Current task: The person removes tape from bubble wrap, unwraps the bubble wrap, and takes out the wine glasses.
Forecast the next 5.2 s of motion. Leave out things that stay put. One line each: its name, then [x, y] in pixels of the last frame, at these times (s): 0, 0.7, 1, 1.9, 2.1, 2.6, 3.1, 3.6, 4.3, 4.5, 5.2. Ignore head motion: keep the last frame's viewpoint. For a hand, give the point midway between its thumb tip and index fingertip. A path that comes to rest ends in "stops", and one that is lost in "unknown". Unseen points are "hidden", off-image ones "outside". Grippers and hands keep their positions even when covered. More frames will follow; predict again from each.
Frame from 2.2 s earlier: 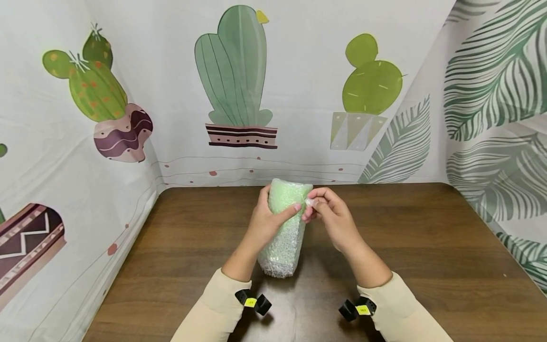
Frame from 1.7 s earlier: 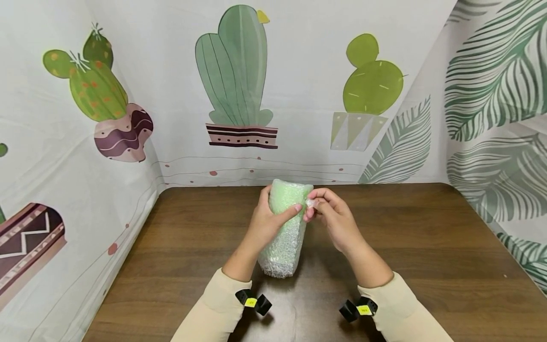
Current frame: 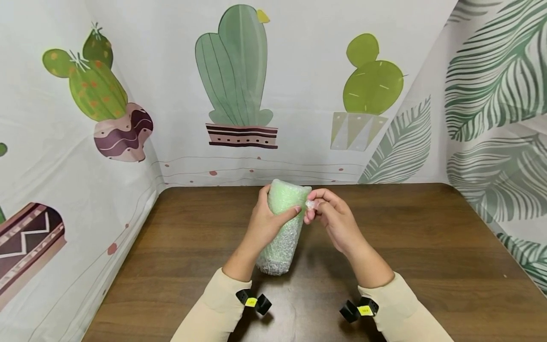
green plastic wine glass: [284, 222] [281, 220] [281, 221] [279, 220] [280, 220] [281, 220] [283, 220] [289, 225] [296, 233] stops
bubble wrap sheet: [281, 230] [278, 228] [278, 228] [277, 228] [278, 228] [279, 228] [281, 229] [288, 233] [297, 244] stops
left hand: [289, 195] [285, 194] [284, 193] [283, 192] [283, 192] [283, 192] [284, 193] [288, 198] [290, 208] [290, 212] [283, 205]
right hand: [313, 203] [316, 204] [316, 201] [313, 202] [312, 202] [308, 204] [313, 198] [314, 201] [308, 219] [306, 222] [297, 216]

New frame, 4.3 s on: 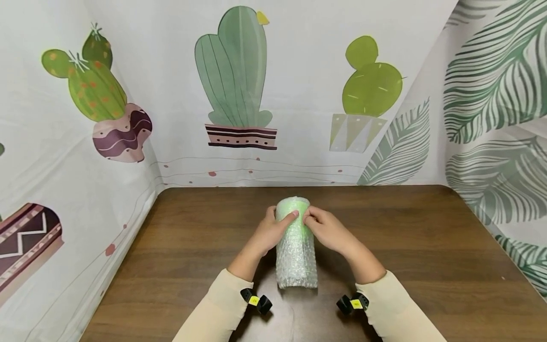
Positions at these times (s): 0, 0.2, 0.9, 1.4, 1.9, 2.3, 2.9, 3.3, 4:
green plastic wine glass: [295, 235] [295, 238] [296, 238] [299, 238] [301, 238] [304, 238] stops
left hand: [289, 209] [289, 213] [282, 206] [280, 205] [274, 206] [272, 208] [269, 215] [270, 211] [265, 211]
right hand: [307, 220] [305, 223] [296, 217] [296, 219] [298, 222] [304, 222] [301, 221] [291, 231] [298, 231]

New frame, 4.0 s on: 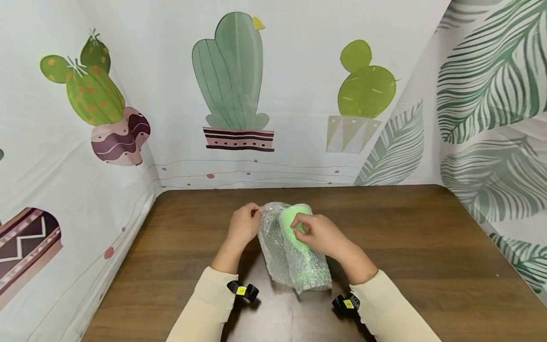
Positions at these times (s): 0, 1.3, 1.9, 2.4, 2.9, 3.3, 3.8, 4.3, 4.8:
green plastic wine glass: [303, 239] [310, 240] [311, 239] [312, 239] [312, 238] [309, 238] [310, 238] [312, 236] [316, 235]
left hand: [263, 212] [253, 224] [250, 225] [247, 227] [244, 225] [274, 228] [278, 233] [277, 229] [273, 229]
right hand: [295, 231] [304, 230] [309, 228] [312, 226] [309, 227] [305, 229] [305, 230] [308, 228] [316, 224]

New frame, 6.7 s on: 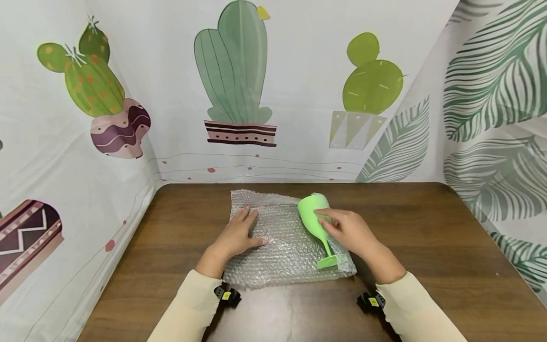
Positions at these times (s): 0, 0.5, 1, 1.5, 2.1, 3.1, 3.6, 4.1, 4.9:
left hand: [263, 226] [256, 224] [282, 238] stops
right hand: [318, 218] [318, 218] [316, 219] [305, 232] [314, 238] [335, 227] [340, 231] [335, 220] [333, 216]

